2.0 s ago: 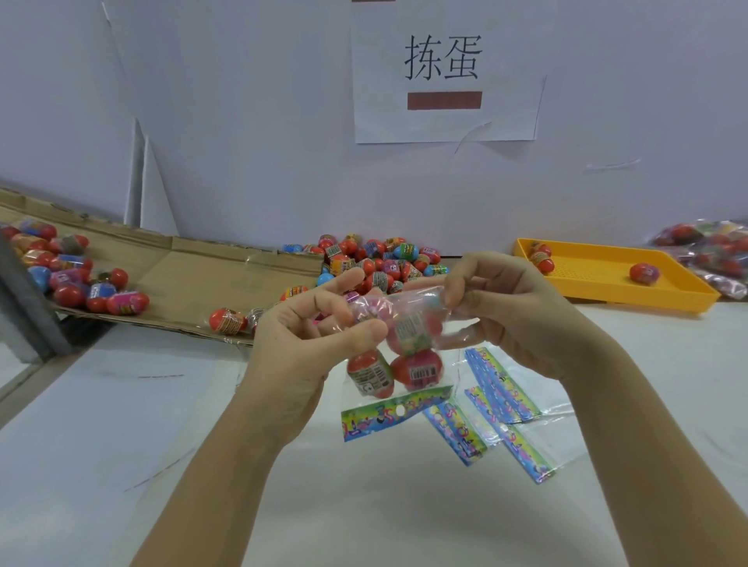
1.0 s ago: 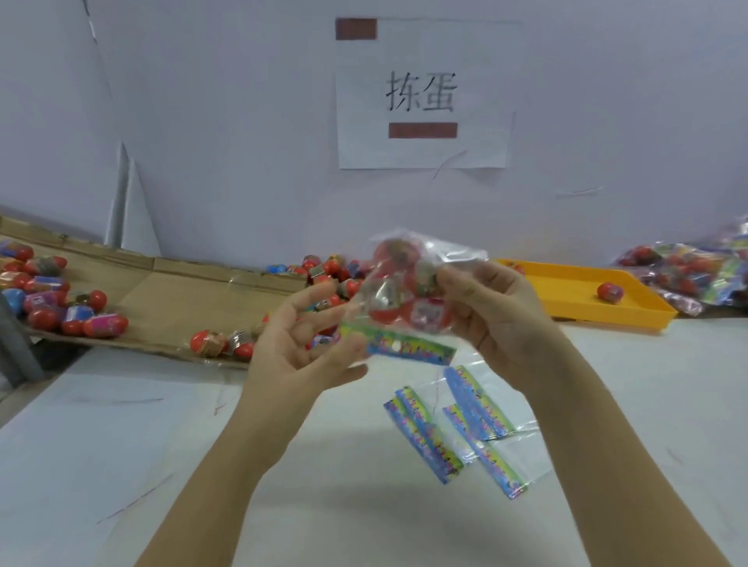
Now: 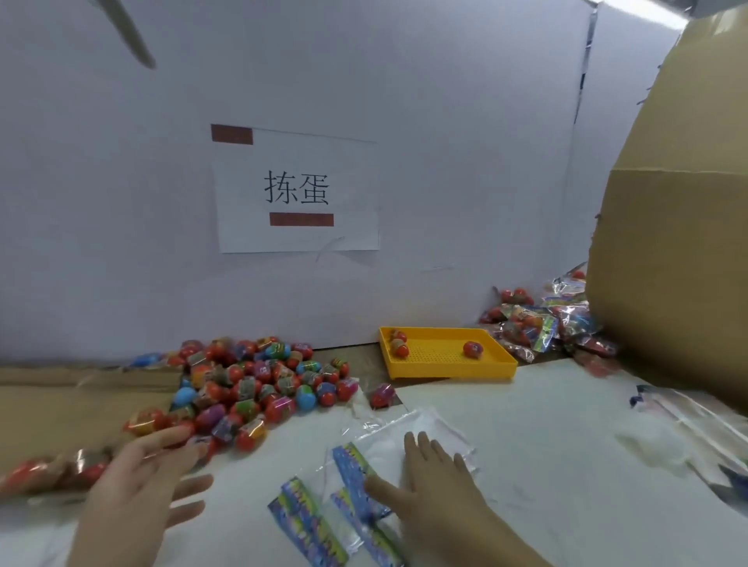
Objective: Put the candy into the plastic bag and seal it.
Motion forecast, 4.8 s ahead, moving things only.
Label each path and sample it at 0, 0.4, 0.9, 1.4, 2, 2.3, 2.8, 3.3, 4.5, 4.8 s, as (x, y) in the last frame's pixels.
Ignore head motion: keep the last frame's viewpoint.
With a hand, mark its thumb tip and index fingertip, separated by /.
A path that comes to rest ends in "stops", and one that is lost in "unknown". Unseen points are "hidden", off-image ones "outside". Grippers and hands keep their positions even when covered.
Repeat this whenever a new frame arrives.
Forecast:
clear plastic bag with colorful header: hidden (366, 411) (167, 511) (181, 522) (227, 528) (232, 539) (217, 534) (213, 426) (224, 442) (234, 451)
clear plastic bag with colorful header: hidden hidden (218, 415) (241, 430) stops

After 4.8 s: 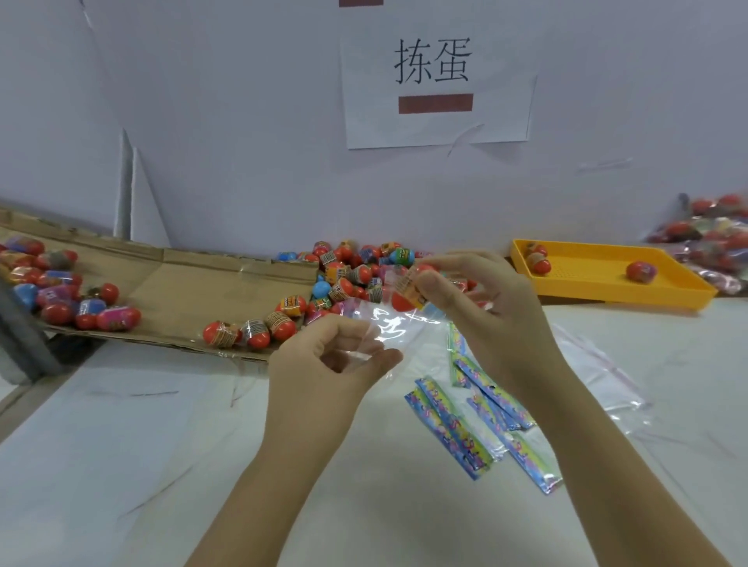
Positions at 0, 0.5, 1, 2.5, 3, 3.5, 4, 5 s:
clear plastic bag with colorful header: (383, 336) (334, 305) (351, 325) (359, 366) (367, 349) (366, 345) (366, 351) (352, 335)
red candy egg with orange wrapper: (411, 289) (329, 364) (384, 316) (384, 293) (399, 282) (389, 293) (363, 328) (312, 326)
left hand: (403, 353)/(380, 333) (315, 328)/(308, 312) (361, 342)/(362, 276) (392, 356)/(373, 329) (403, 362)/(370, 314) (409, 361)/(376, 307) (399, 343)/(381, 297) (324, 313)/(336, 308)
right hand: (424, 270)/(414, 260) (350, 320)/(319, 351) (403, 278)/(366, 305) (396, 280)/(395, 275) (393, 276)/(406, 260) (401, 286)/(403, 280) (383, 295)/(365, 326) (398, 283)/(387, 275)

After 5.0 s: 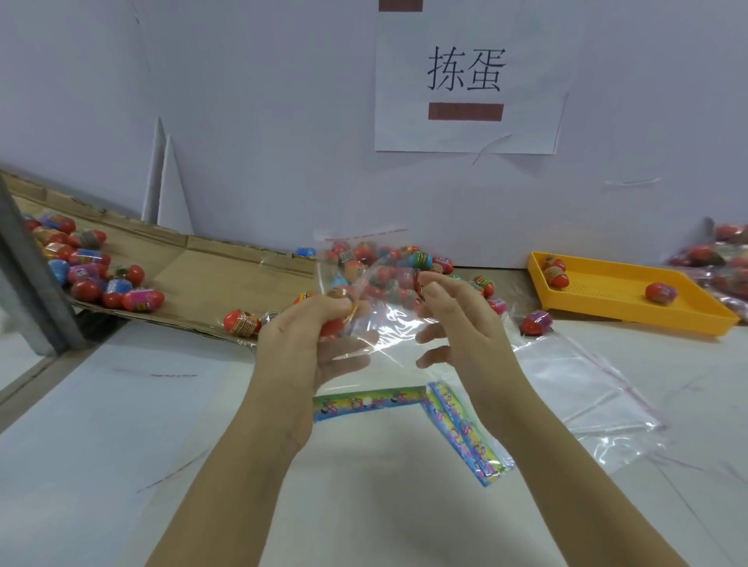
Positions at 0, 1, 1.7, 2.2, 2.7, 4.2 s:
clear plastic bag with colorful header: (374, 333) (339, 314) (397, 314) (405, 323) (336, 310) (384, 322)
red candy egg with orange wrapper: (335, 321) (338, 336) (367, 351) (375, 362) (325, 343) (347, 357)
red candy egg with blue wrapper: hidden hidden (439, 250) (411, 350) (357, 328) (374, 359)
left hand: (348, 309)/(360, 305) (358, 316)/(356, 286) (407, 367)/(395, 271) (416, 333)/(417, 281) (353, 310)/(359, 304) (396, 377)/(379, 306)
right hand: (424, 285)/(413, 276) (398, 342)/(398, 305) (423, 263)/(453, 226) (433, 270)/(427, 241) (411, 269)/(414, 254) (412, 274)/(436, 233)

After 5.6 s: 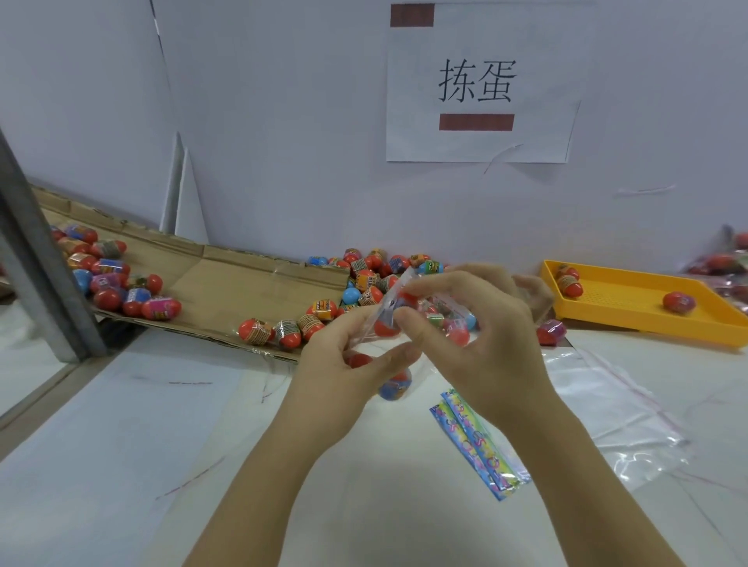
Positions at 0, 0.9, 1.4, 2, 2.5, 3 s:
clear plastic bag with colorful header: (386, 339) (316, 335) (346, 338) (389, 358) (396, 357) (404, 363)
red candy egg with orange wrapper: (360, 365) (317, 359) (344, 374) (371, 399) (377, 394) (385, 396)
red candy egg with blue wrapper: (394, 383) (340, 333) (367, 358) (399, 390) (408, 384) (421, 396)
red candy egg with gray-blue wrapper: (394, 316) (305, 328) (328, 329) (374, 350) (375, 346) (398, 356)
red candy egg with purple wrapper: hidden (372, 317) (430, 251) (415, 293) (409, 324) (432, 356)
left hand: (416, 347)/(409, 314) (298, 279)/(311, 301) (363, 312)/(355, 301) (417, 365)/(406, 317) (408, 348)/(411, 310) (399, 325)/(416, 310)
right hand: (400, 305)/(398, 287) (336, 367)/(337, 320) (424, 259)/(445, 236) (428, 299)/(420, 284) (396, 293)/(425, 250) (395, 304)/(404, 282)

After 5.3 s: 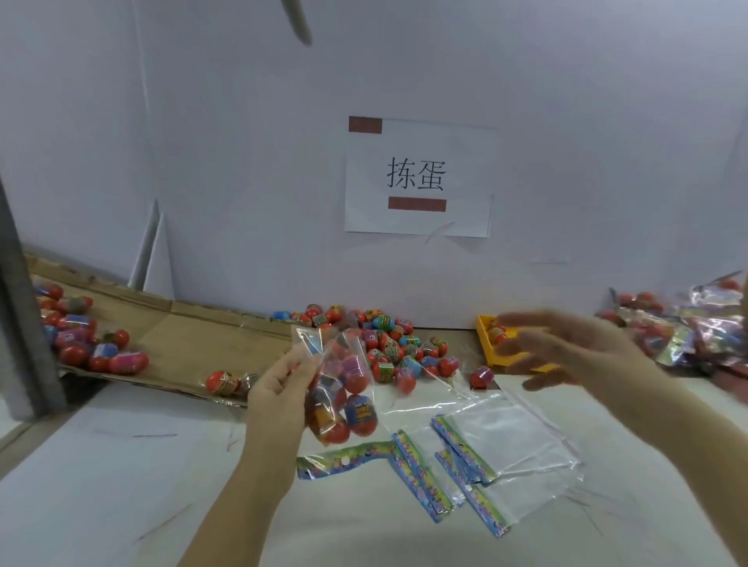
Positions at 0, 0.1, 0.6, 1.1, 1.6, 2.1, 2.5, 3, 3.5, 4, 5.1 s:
clear plastic bag with colorful header: (340, 397) (346, 400) (363, 407) (365, 407) (366, 417) (378, 427) (380, 430) (378, 427) (383, 422) (380, 409) hidden
red candy egg with orange wrapper: (330, 424) (334, 428) (347, 431) (351, 429) (352, 441) (365, 442) (369, 440) (368, 444) (377, 442) (373, 428) hidden
red candy egg with blue wrapper: (361, 415) (367, 417) (377, 431) (383, 424) (383, 437) (395, 434) (402, 431) (399, 433) (405, 429) (403, 413) hidden
red candy egg with gray-blue wrapper: (328, 393) (335, 394) (354, 402) (356, 397) (355, 408) (363, 409) (366, 405) (364, 407) (372, 402) (364, 389) hidden
red candy egg with purple wrapper: (354, 374) (360, 377) (382, 399) (380, 388) (381, 398) (390, 398) (393, 396) (389, 396) (398, 390) (394, 381) hidden
left hand: (320, 359)/(325, 354) (323, 362)/(330, 355) (360, 387)/(357, 372) (349, 381)/(362, 378) (346, 381)/(350, 352) (348, 385)/(364, 377) (346, 395)/(347, 397) (379, 402)/(356, 409) (390, 428)/(359, 409) (385, 410)/(362, 342) (363, 405)/(374, 382)
right hand: (519, 334)/(492, 315) (442, 379)/(426, 352) (367, 380)/(371, 383) (386, 383)/(376, 373) (381, 389)/(375, 369) (389, 388)/(382, 372) (394, 387)/(400, 386) (393, 388)/(406, 399) (384, 401)/(376, 368) (415, 386)/(378, 351) (560, 371)/(562, 345)

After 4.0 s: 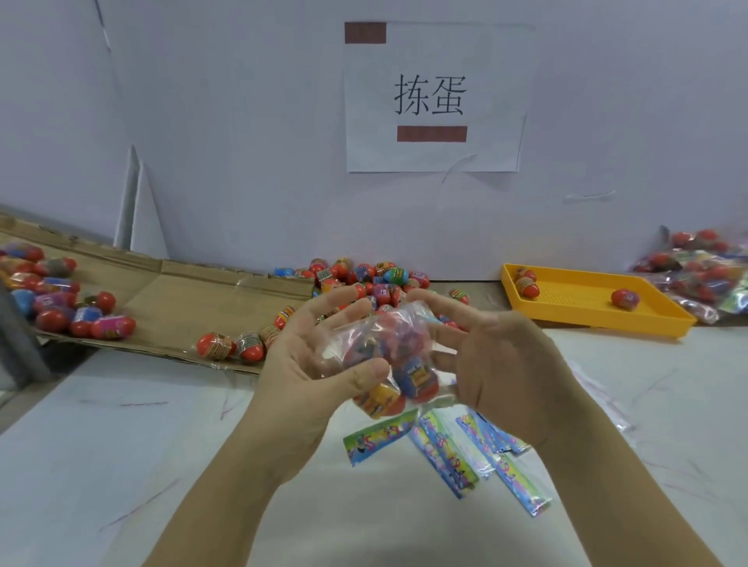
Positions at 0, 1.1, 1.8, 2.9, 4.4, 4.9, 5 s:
clear plastic bag with colorful header: (538, 388) (538, 388) (397, 323) (362, 368) (360, 382) (361, 390) (360, 392)
red candy egg with pink wrapper: (422, 337) (422, 337) hidden (425, 344) (411, 348) (420, 359) (418, 355)
left hand: (393, 375)/(363, 292) (370, 368)/(382, 341) (331, 319)/(377, 353) (351, 344)/(358, 339) (358, 358)/(350, 346) stops
right hand: (431, 345)/(385, 304) (616, 322)/(617, 291) (424, 360)/(390, 329) (419, 340)/(421, 323) (397, 359)/(394, 326) (400, 355)/(419, 341) (399, 352)/(412, 334)

